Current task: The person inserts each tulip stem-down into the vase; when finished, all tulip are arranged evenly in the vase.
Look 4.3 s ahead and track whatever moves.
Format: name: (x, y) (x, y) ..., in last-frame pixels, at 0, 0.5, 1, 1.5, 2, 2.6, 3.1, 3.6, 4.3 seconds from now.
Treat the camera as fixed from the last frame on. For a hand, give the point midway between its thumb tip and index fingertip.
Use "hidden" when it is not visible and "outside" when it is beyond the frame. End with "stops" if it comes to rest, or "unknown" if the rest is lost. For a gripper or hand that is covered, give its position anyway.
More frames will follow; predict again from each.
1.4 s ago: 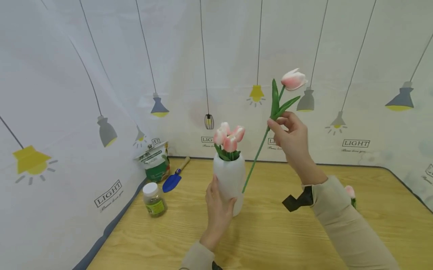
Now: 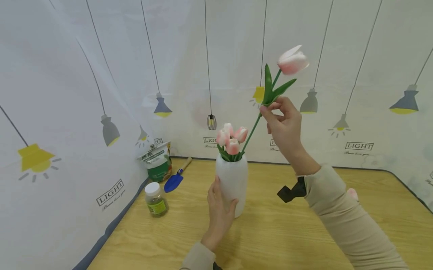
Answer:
pink tulip with green stem: (267, 101) (262, 107) (262, 105) (259, 102) (241, 132) (237, 137) (241, 143) stops
right hand: (261, 109) (258, 113) (257, 112) (253, 110) (237, 142) (234, 151) (235, 153) (235, 156) (246, 153)

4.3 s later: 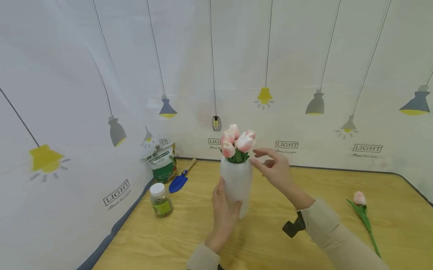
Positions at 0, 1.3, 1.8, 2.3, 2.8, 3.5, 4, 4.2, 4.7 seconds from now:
pink tulip with green stem: (365, 219) (364, 219) (364, 221) (362, 223) (357, 221) (303, 159) (288, 111) (287, 99) (286, 88)
right hand: (251, 155) (356, 216) (356, 222) (356, 224) (351, 219) (298, 157) (284, 114) (284, 103) (281, 93)

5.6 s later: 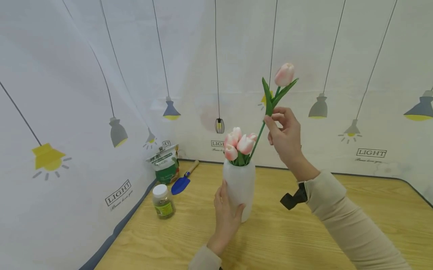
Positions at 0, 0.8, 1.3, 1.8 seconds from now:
pink tulip with green stem: (269, 112) (258, 143) (256, 142) (251, 142)
right hand: (266, 116) (252, 153) (253, 145) (249, 152)

